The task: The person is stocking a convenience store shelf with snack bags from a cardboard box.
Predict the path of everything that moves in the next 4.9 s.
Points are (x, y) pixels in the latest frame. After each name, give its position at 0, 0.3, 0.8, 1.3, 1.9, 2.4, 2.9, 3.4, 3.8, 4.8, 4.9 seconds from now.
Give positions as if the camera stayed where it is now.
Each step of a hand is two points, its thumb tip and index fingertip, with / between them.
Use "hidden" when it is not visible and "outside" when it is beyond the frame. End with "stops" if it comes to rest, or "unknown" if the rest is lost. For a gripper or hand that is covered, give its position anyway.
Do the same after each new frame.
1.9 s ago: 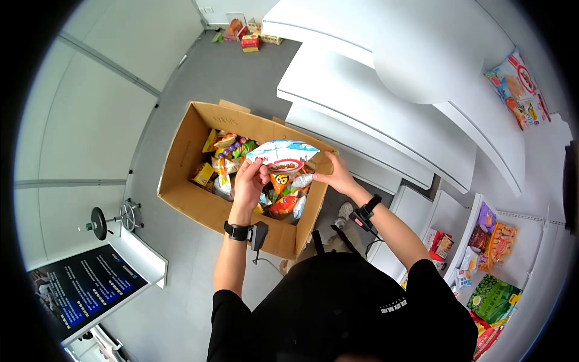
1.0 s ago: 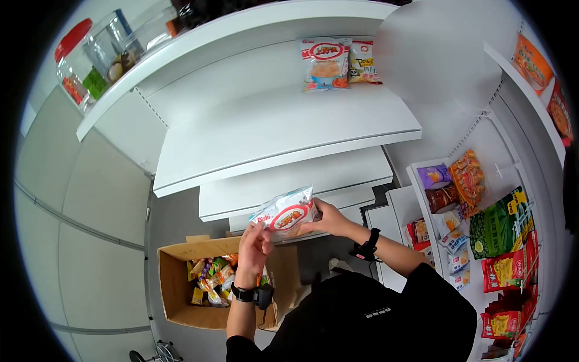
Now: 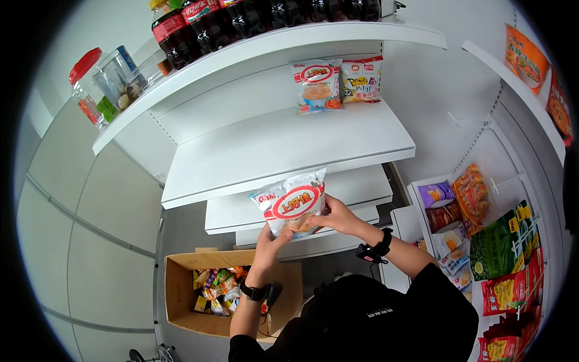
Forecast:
Oishi shrimp flakes bag: (292, 204) (288, 203) (300, 161) (324, 100) (321, 93) (320, 95) (320, 96) (318, 101) stops
left hand: (290, 233)/(285, 218) (288, 230)/(283, 217) (282, 222)/(279, 209) (279, 226)/(276, 215) (275, 233)/(270, 221) (272, 233)/(269, 221) (271, 233)/(269, 221) (269, 235)/(269, 226) (269, 253)/(272, 246) (229, 322)/(234, 317) (227, 325)/(233, 320)
right hand: (310, 221)/(308, 200) (310, 217)/(306, 189) (319, 170)/(315, 151) (333, 104)/(334, 91) (325, 95)/(328, 81) (329, 98)/(332, 82) (325, 106)/(327, 92) (361, 103)/(355, 98) (347, 121)/(336, 119) (240, 237)/(240, 237) (240, 244)/(242, 244)

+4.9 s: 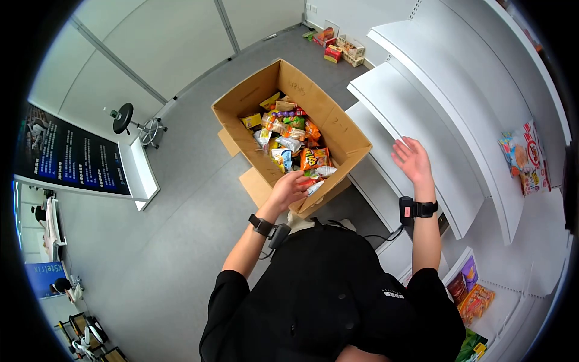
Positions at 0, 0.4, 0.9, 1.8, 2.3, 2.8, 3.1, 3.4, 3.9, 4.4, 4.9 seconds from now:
white Panpan snack bag: (262, 138) (262, 138) (262, 138) (262, 138) (269, 133) (302, 114) (307, 116) (313, 135) (343, 141) (401, 162) (476, 185)
left hand: (298, 172)/(304, 173) (284, 165)/(290, 167) (281, 144)/(283, 147) (267, 145)/(270, 150) (279, 137)/(281, 138) (290, 121)/(289, 124) (287, 122)/(283, 126) (287, 128)/(278, 134) (311, 115)/(309, 133) (392, 147)/(391, 147) (451, 164)/(448, 166)
right hand: (411, 139)/(403, 138) (377, 146)/(374, 152) (368, 138)/(366, 145) (361, 134)/(360, 142) (361, 132)/(361, 142) (361, 135)/(361, 141) (351, 132)/(364, 131) (330, 150)/(338, 124) (350, 159)/(353, 148) (409, 181)/(407, 171) (481, 209)/(477, 198)

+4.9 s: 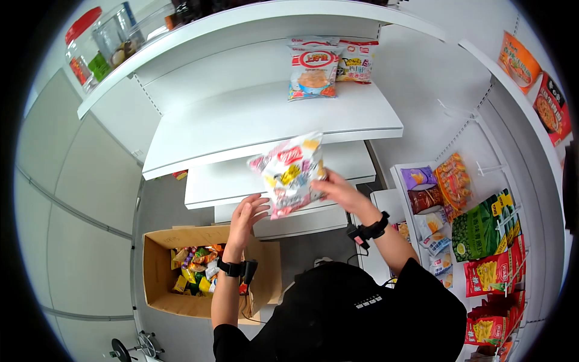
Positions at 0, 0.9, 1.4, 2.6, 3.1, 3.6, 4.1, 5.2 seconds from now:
white Panpan snack bag: (291, 174) (375, 69) (367, 69) (362, 71) stops
left hand: (248, 203)/(259, 196) (271, 191)/(279, 188) (263, 200)/(270, 196) (270, 196)/(276, 194) (260, 209)/(268, 206) (227, 247)/(236, 243) (195, 291)/(201, 287) (187, 295)/(191, 293)
right hand: (314, 183)/(310, 174) (392, 81)/(387, 81) (380, 76)/(376, 76) (379, 94)/(377, 80) (394, 79)/(397, 78) (303, 125)/(297, 115) (204, 205)/(203, 198) (229, 230)/(230, 236)

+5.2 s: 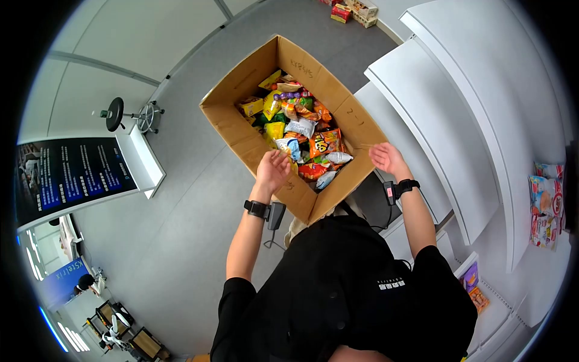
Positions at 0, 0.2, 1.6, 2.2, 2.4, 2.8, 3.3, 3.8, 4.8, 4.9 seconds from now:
small white and blue bread packet: (300, 128) (300, 128) (304, 124) (322, 139) (332, 150) (366, 186) (404, 218) (441, 262) (416, 332) (409, 340)
left hand: (274, 150)/(279, 152) (279, 141)/(283, 144) (308, 131)/(310, 132) (317, 141)/(318, 144) (321, 150)/(320, 154) (344, 183)/(347, 187) (390, 200)/(387, 206) (426, 261)/(429, 250) (417, 322)/(417, 315) (415, 325)/(415, 319)
right hand: (382, 143)/(375, 146) (383, 142)/(376, 149) (383, 140)/(379, 151) (382, 147)/(375, 150) (369, 162)/(371, 152) (356, 197)/(381, 168) (391, 226)/(410, 211) (430, 271)/(430, 259) (407, 333)/(409, 325) (401, 340)/(402, 332)

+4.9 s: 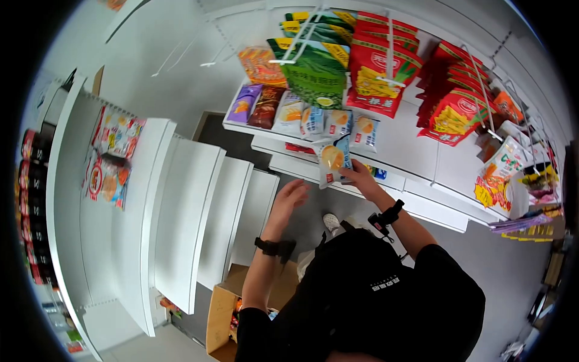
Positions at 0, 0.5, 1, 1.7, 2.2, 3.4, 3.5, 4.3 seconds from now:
small white and blue bread packet: (333, 160) (395, 143) (393, 139) (382, 149) stops
left hand: (301, 188)/(303, 181) (317, 179)/(320, 174) (308, 182)/(310, 176) (274, 220)/(279, 212) (247, 275)/(251, 267) (264, 341)/(265, 336) (265, 339)/(266, 335) (258, 309)/(262, 305)
right hand: (343, 169)/(340, 163) (400, 150)/(395, 150) (395, 143)/(396, 151) (406, 154)/(405, 162) (357, 177)/(355, 182) (224, 302)/(232, 297) (224, 301)/(231, 293) (216, 299)/(217, 288)

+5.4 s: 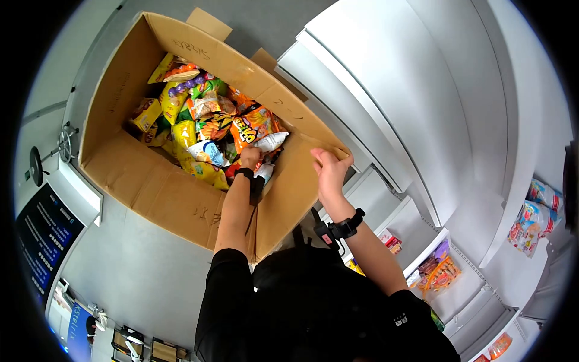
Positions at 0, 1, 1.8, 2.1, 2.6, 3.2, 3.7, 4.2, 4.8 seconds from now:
small white and blue bread packet: (271, 141) (269, 213) (320, 288) (337, 297) (345, 330) (340, 340) (337, 339) (345, 338) (349, 328)
left hand: (259, 148)/(260, 149) (242, 218)/(241, 221) (293, 306)/(287, 306) (313, 312)/(305, 311) (343, 332)/(339, 333) (337, 343)/(334, 339) (343, 342)/(341, 338) (343, 345)/(344, 336) (337, 344)/(338, 335)
right hand: (324, 151)/(338, 150) (331, 189)/(339, 167) (354, 284)/(339, 266) (365, 299)/(354, 282) (344, 338)/(353, 321) (344, 348)/(346, 337) (336, 346)/(339, 334) (337, 344)/(339, 339) (345, 333)/(344, 326)

